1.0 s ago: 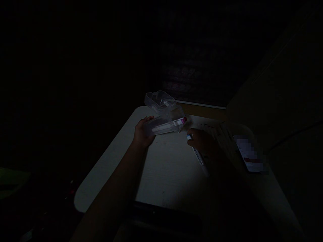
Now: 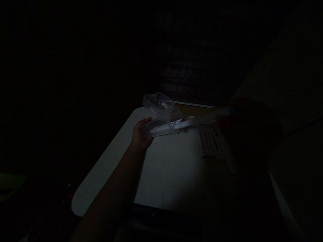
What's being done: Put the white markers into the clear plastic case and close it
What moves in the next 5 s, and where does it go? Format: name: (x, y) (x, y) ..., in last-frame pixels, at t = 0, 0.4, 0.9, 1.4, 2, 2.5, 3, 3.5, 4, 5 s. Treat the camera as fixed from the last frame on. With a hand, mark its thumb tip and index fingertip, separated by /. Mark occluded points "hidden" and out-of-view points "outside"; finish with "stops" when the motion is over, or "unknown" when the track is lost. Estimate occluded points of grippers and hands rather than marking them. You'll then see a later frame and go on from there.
white marker with blue cap: (202, 120) (187, 124) (166, 129) stops
white marker with green cap: (203, 142) (203, 142) (203, 142) (203, 142) (199, 141) (206, 136) (228, 120) hidden (163, 133) (163, 133)
right hand: (216, 119)/(218, 105) (204, 122)/(205, 113) (204, 124)/(200, 119) (200, 138)/(201, 134) (195, 140)/(200, 130) unknown

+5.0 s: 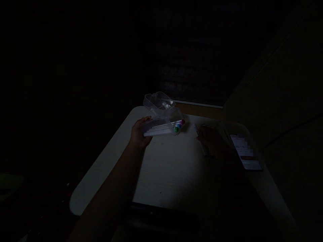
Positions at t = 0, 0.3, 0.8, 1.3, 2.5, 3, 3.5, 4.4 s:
white marker with pale cap: (202, 140) (202, 140) (205, 125) hidden (182, 119) (165, 123) (166, 123) hidden
white marker with dark cap: hidden hidden hidden (209, 145) (209, 145) (209, 145) (206, 145) (201, 116)
right hand: (198, 137)/(198, 134) (198, 136)/(197, 132) (205, 126)/(211, 104) unknown

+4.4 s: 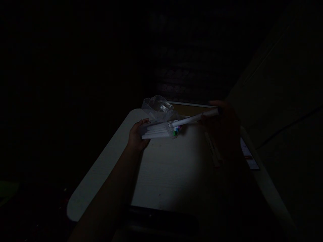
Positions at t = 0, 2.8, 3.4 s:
white marker with red cap: hidden (192, 121) (179, 126)
right hand: (202, 116)/(208, 105) (210, 116)/(210, 108) (203, 123)/(197, 121)

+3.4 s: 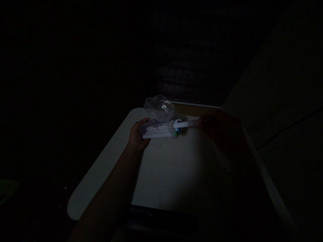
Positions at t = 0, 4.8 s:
white marker with red cap: (181, 125) (158, 132)

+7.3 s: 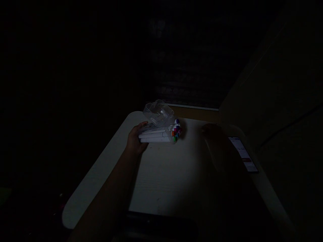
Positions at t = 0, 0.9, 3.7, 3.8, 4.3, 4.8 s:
white marker with yellow cap: (211, 152) (196, 118) (162, 127) (162, 126) hidden hidden
white marker with orange cap: hidden hidden (202, 135) (208, 123) (201, 118) (177, 127)
right hand: (199, 125)/(199, 120) (212, 115)/(214, 109) (204, 125)/(203, 115) (211, 119)/(213, 106) (211, 115)/(217, 106) (190, 126)/(193, 123)

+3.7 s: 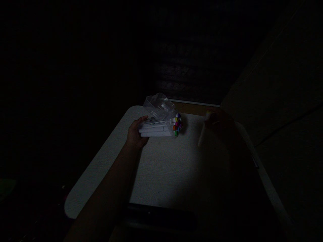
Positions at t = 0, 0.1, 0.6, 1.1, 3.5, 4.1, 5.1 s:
white marker with orange cap: (203, 130) (210, 118) (203, 112) (178, 121) (158, 124) (158, 124) hidden
white marker with teal cap: hidden hidden hidden hidden (212, 139) (213, 116) (157, 124)
right hand: (205, 120)/(205, 109) (213, 113)/(216, 100) (215, 108)/(221, 99) (192, 121)/(195, 117) (206, 125)/(209, 118) (223, 108)/(232, 92) (207, 113)/(206, 109)

